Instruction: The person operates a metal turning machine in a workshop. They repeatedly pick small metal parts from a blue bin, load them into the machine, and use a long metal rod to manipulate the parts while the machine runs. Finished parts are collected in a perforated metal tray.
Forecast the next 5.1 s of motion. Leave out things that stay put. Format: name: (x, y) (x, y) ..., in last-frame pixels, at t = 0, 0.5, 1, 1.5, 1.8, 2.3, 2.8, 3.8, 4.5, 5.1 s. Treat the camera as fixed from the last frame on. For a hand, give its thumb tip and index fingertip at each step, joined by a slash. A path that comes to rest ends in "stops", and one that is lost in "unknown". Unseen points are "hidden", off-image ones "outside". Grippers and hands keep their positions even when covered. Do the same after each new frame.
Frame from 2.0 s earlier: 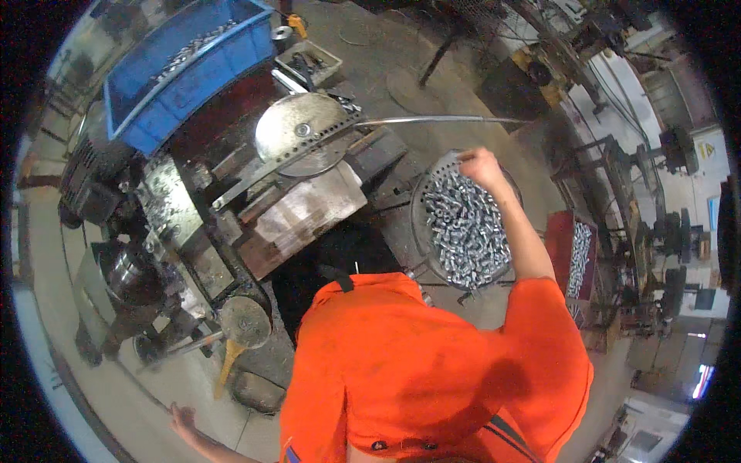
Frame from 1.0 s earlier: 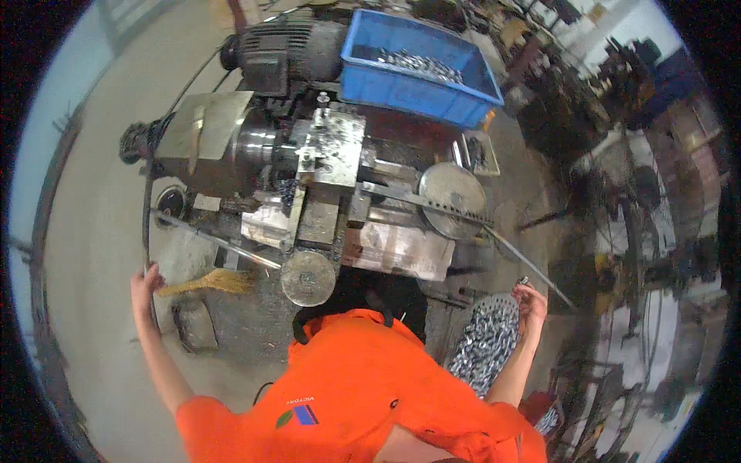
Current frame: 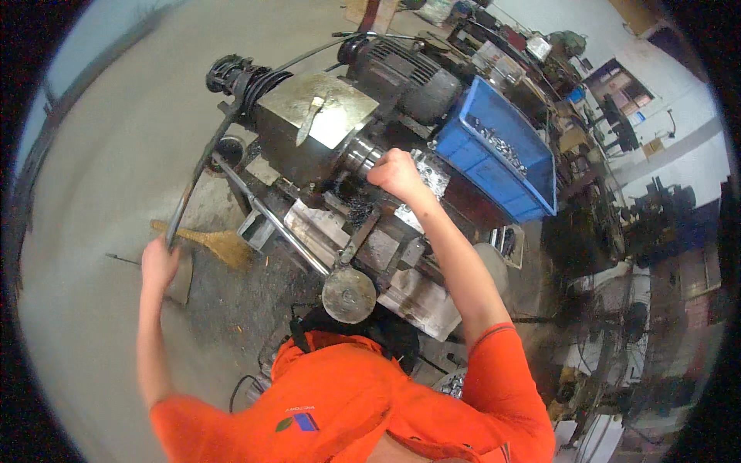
long curved metal lever rod: (185, 199) (154, 163) (155, 178) (155, 178) (155, 178) (155, 178) (155, 178) (155, 178) (152, 175) (199, 174)
straight steel feed lever: (532, 362) (532, 362) (532, 362) (512, 351) (485, 365) (459, 365) (489, 361) (522, 359) stops
steel tool block: (426, 185) (426, 185) (426, 185) (406, 194) (402, 189) (412, 189) (405, 188) (423, 195) stops
metal disc with perforated link bar: (492, 269) (492, 269) (492, 269) (475, 280) (475, 278) (484, 282) (475, 278) (490, 275) stops
small silver metal part: (373, 169) (389, 171) (376, 172) (376, 172) (376, 172) (376, 172) (376, 172) (376, 172) (353, 159) (440, 158)
left hand: (176, 248)/(166, 245) (122, 198)/(119, 196) (246, 237)/(239, 225) (229, 199)/(224, 195) (231, 169)/(230, 181) (238, 171)/(239, 174) (237, 172)/(234, 185) (249, 238)/(239, 228) (144, 191)/(136, 192) (184, 222)/(176, 215)
right hand: (378, 173)/(381, 172) (385, 175)/(390, 174) (481, 283)/(483, 273) (507, 363)/(516, 359) (478, 383)/(481, 385) (439, 388)/(436, 387) (484, 380)/(490, 377) (469, 348)/(474, 337) (363, 180)/(369, 171) (439, 171)/(444, 164)

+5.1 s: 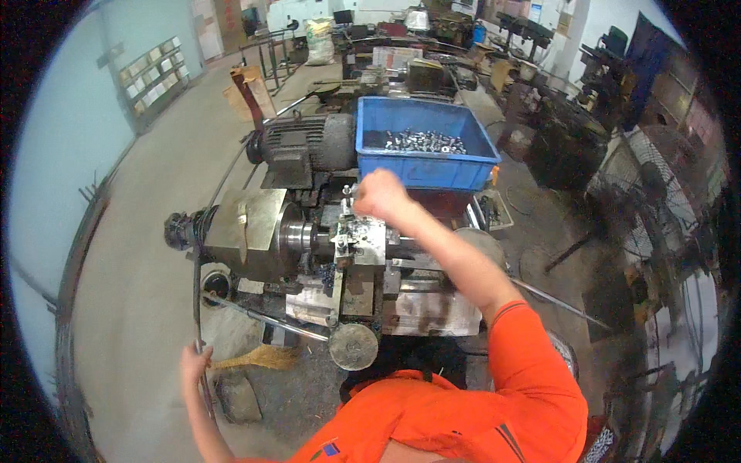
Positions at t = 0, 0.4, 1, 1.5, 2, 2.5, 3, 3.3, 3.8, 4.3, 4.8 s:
long curved metal lever rod: (197, 315) (198, 309) (198, 309) (198, 309) (200, 309) (198, 335) (196, 336) (170, 329) stops
straight steel feed lever: (558, 302) (558, 302) (558, 302) (558, 302) (558, 302) (558, 302) (558, 302) (558, 302) (558, 302) (554, 301) (529, 329)
small silver metal part: hidden hidden hidden (518, 355) (530, 337) (327, 224) (320, 236) stops
left hand: (208, 354)/(201, 352) (196, 332)/(198, 332) (186, 330)/(187, 328) (187, 331)/(189, 332) (196, 333)/(198, 335) (212, 367)/(199, 362) (212, 376)/(204, 375) (167, 371)/(163, 370) (191, 339)/(185, 336) (250, 333)/(250, 327) (225, 297)/(229, 307)
right hand: (360, 206)/(363, 197) (472, 245)/(467, 225) (514, 370)/(513, 364) (515, 365)/(516, 360) (525, 349)/(524, 339) (344, 249)/(337, 237) (324, 247)/(326, 240) (321, 239)/(329, 235) (375, 264)/(373, 252) (518, 299)/(520, 284) (535, 348)/(542, 346)

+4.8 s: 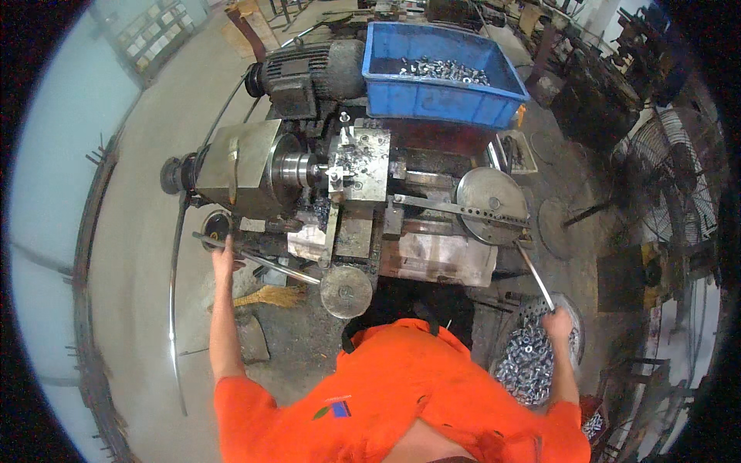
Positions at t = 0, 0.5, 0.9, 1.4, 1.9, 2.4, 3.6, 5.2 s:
long curved metal lever rod: (175, 272) (175, 272) (175, 272) (175, 272) (175, 272) (175, 272) (192, 265) (193, 293)
straight steel feed lever: (544, 292) (512, 304) (539, 290) (571, 272) stops
small silver metal part: (322, 170) (322, 170) (322, 170) (322, 170) (322, 170) (322, 170) (352, 122) hidden
left hand: (226, 236)/(231, 246) (231, 234)/(236, 243) (229, 238)/(233, 249) (242, 257)/(243, 261) (279, 277)/(269, 275) (224, 276)/(217, 269) (210, 293)/(208, 291) (208, 268)/(198, 252)
right hand: (547, 314)/(554, 313) (503, 341)/(504, 338) (543, 318)/(552, 306) (532, 282)/(551, 261) (517, 292)/(518, 280) (410, 185)/(401, 168) (364, 136)/(361, 123) (521, 312)/(519, 304)

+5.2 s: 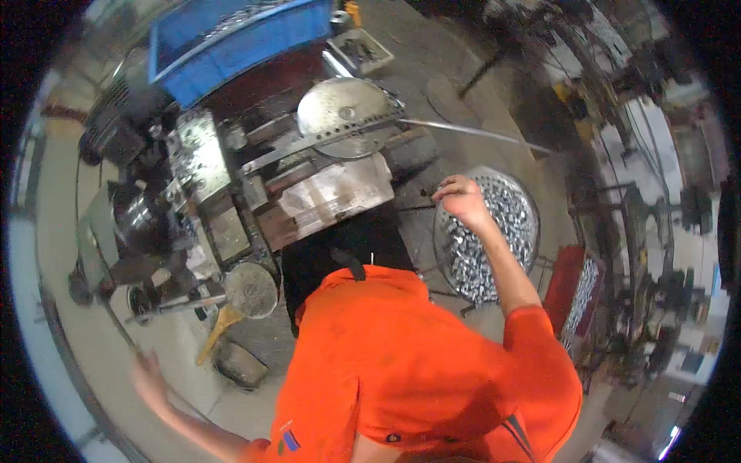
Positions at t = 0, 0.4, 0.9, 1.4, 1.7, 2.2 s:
long curved metal lever rod: (133, 347) (133, 347) (133, 347) (164, 370) (164, 362) (138, 362)
small silver metal part: (438, 197) (273, 216) (223, 236) (165, 197) stops
left hand: (155, 353)/(140, 345) (251, 214)/(292, 231) (224, 241)/(234, 258) (172, 393)/(166, 393) (189, 387)/(188, 393) (157, 403)/(153, 403)
right hand: (443, 203)/(436, 196) (302, 247)/(271, 240) (262, 261)/(232, 251) (174, 203)/(172, 197) (165, 203)/(167, 194) (165, 205)/(169, 196)

